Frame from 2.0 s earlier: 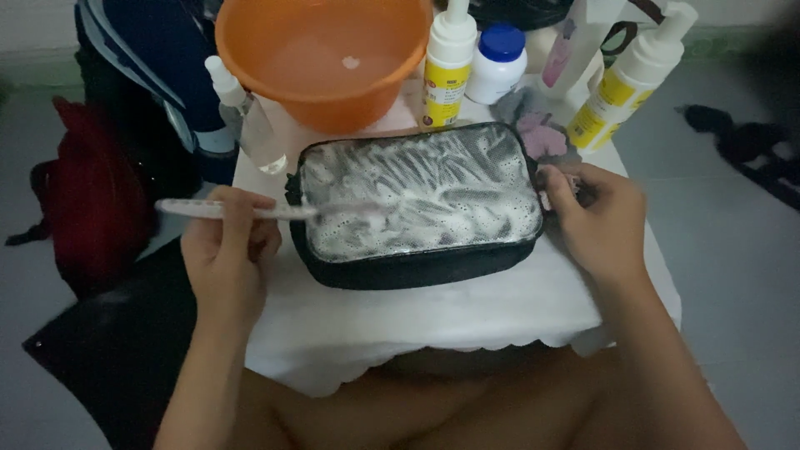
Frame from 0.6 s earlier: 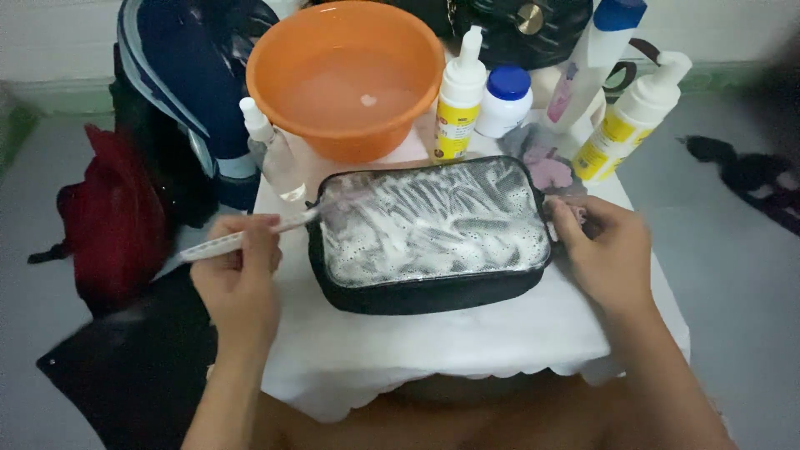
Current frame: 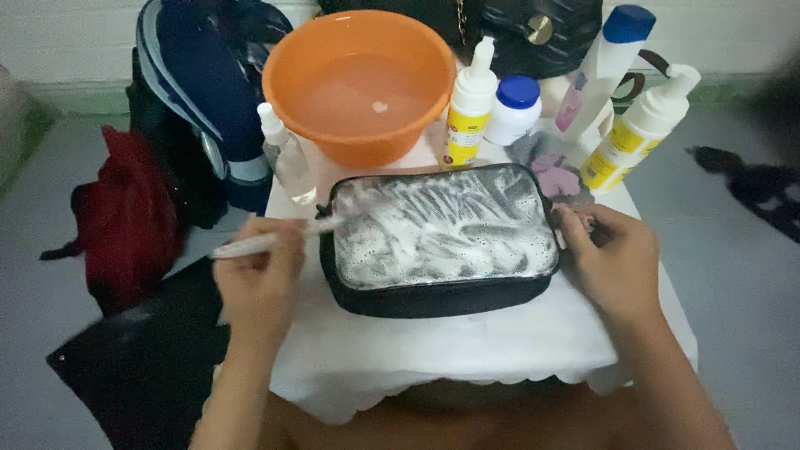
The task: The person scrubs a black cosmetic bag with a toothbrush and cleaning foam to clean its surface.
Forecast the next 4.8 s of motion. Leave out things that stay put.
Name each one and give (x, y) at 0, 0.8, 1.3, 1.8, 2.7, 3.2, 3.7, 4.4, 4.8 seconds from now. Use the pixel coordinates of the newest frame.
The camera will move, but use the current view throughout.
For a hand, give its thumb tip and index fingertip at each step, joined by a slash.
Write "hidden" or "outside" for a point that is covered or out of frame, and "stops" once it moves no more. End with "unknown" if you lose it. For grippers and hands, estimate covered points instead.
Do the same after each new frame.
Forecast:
white and pink toothbrush: (295, 234) (288, 243) (286, 244) (270, 235) (321, 247) (375, 262) (419, 257) (458, 197) (465, 196)
left hand: (285, 226)/(293, 230) (247, 229)/(281, 241) (241, 228)/(268, 238) (237, 226)/(269, 240) (346, 241)/(347, 237) (405, 258)/(404, 270) (424, 252)/(423, 257) (469, 203)/(467, 216) (489, 199)/(485, 212)

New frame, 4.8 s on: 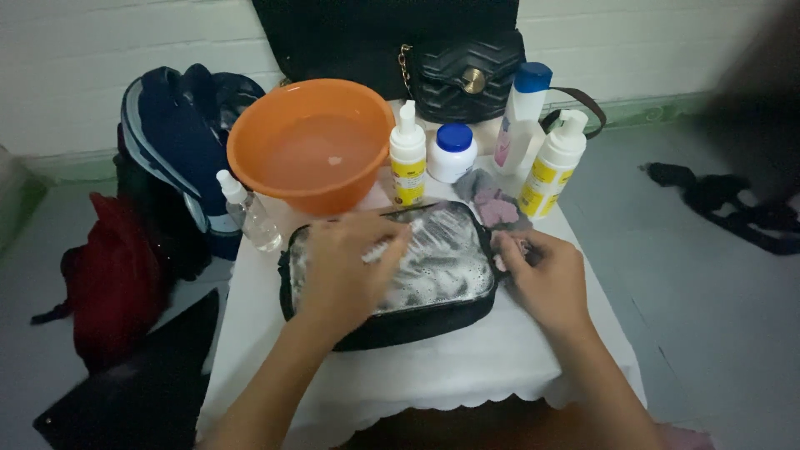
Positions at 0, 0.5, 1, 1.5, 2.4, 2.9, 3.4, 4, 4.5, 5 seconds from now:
white and pink toothbrush: (398, 238) (404, 243) (411, 250) (405, 252) (324, 359) (281, 367) (445, 360) (344, 354) (274, 327) (263, 333)
left hand: (417, 239)/(416, 250) (414, 231)/(414, 231) (418, 240)/(423, 242) (423, 260)/(426, 263) (302, 380)/(319, 356) (293, 397)/(291, 386) (446, 373)/(444, 377) (341, 372)/(341, 365) (281, 369)/(291, 358) (258, 339)/(275, 327)
right hand: (505, 238)/(501, 242) (505, 238)/(500, 243) (505, 240)/(501, 243) (494, 244)/(494, 244) stops

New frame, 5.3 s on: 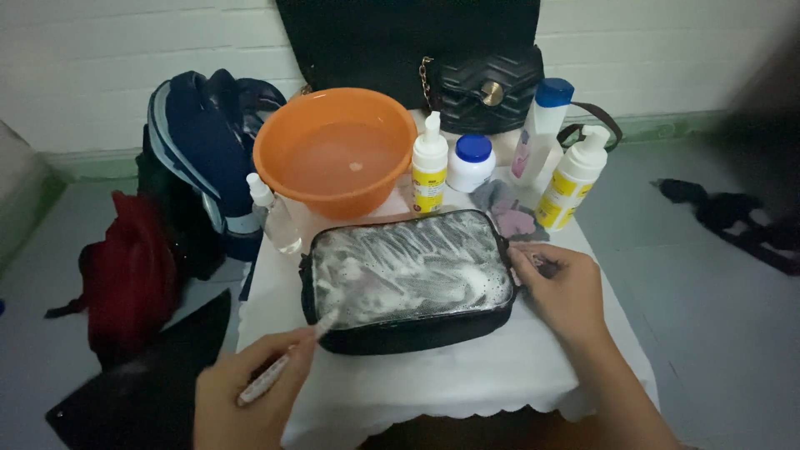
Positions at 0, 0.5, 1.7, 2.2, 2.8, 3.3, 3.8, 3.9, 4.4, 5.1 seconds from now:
white and pink toothbrush: (306, 340) (398, 333) (531, 279) (545, 269) (540, 277) (546, 269) (551, 261) (538, 278) (549, 266) (543, 264)
left hand: (315, 364)/(321, 345) (401, 358)/(407, 344) (438, 347)/(403, 282) (279, 287)/(300, 299) (292, 282)/(309, 270) (293, 283)/(313, 272) (298, 283)/(314, 271) stops
right hand: (515, 258)/(514, 250) (548, 241)/(555, 217) (524, 278)/(517, 270) (570, 233)/(551, 251) (556, 245)/(548, 257) (556, 241)/(549, 252) (558, 241)/(551, 254) (550, 244)/(544, 260) (551, 242)/(543, 246) (540, 254)/(530, 262)

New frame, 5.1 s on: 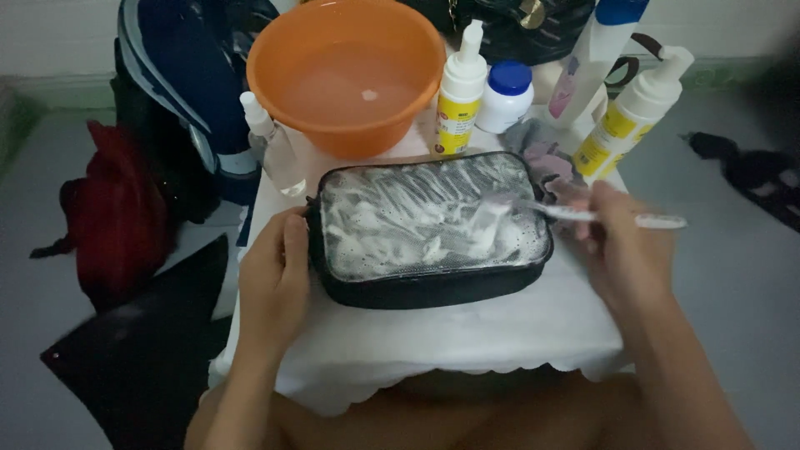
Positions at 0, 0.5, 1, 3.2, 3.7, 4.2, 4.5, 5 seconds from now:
white and pink toothbrush: (585, 215) (573, 227) (568, 231) (576, 224) (583, 218) stops

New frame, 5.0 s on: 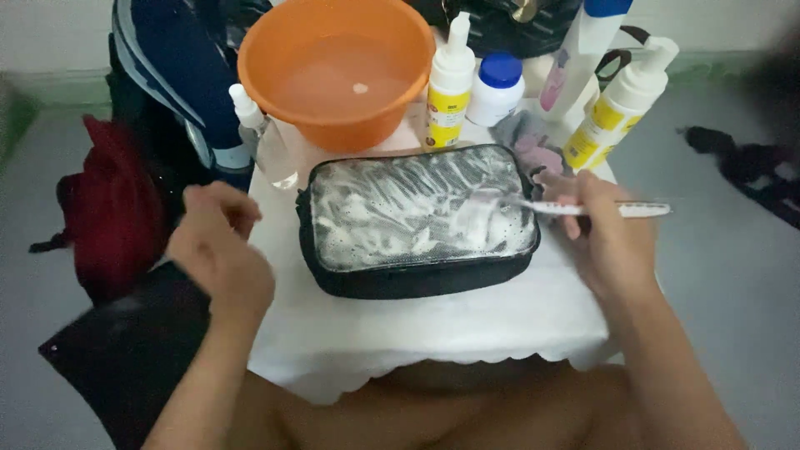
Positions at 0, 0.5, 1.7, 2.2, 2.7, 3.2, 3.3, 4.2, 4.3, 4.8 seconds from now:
white and pink toothbrush: (572, 209) (582, 215) (568, 221) (590, 200) (572, 204) (556, 215) (564, 205) (565, 202) (544, 219) (570, 204)
left hand: (197, 206)/(250, 220) (261, 183)/(295, 215) (287, 187)/(296, 215) (290, 187)/(297, 217) (290, 188)/(295, 220) (291, 187)/(300, 212) (290, 188)/(297, 217) (294, 187)/(305, 215) (292, 188)/(299, 215) (290, 187)/(298, 216)
right hand: (581, 181)/(574, 205) (576, 188)/(575, 217) (585, 188)/(575, 217) (604, 183)/(580, 192) (596, 200)/(579, 201) (590, 194)/(575, 215) (599, 191)/(584, 205) (585, 190)/(567, 209) (593, 190)/(572, 213) (601, 196)/(589, 208)

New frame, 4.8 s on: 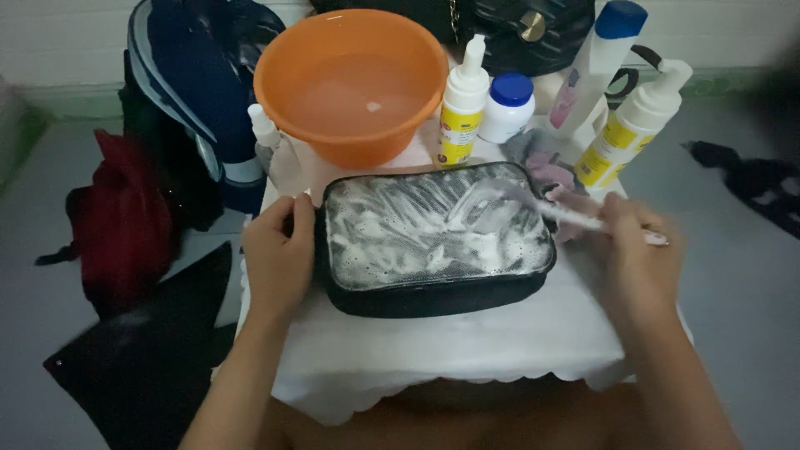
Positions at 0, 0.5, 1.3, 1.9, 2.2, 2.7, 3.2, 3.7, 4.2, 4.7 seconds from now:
white and pink toothbrush: (578, 219) (566, 238) (616, 224) (618, 239) (626, 232) (623, 239) (619, 243) (625, 241) (611, 243) (596, 243)
right hand: (608, 212)/(596, 223) (624, 207)/(601, 227) (618, 223)/(616, 208) (647, 208)/(637, 215) (648, 208)/(642, 216) (640, 214)/(636, 219) (640, 215)/(640, 216) (650, 214)/(655, 218) (632, 213)/(632, 221) (607, 221)/(611, 230)

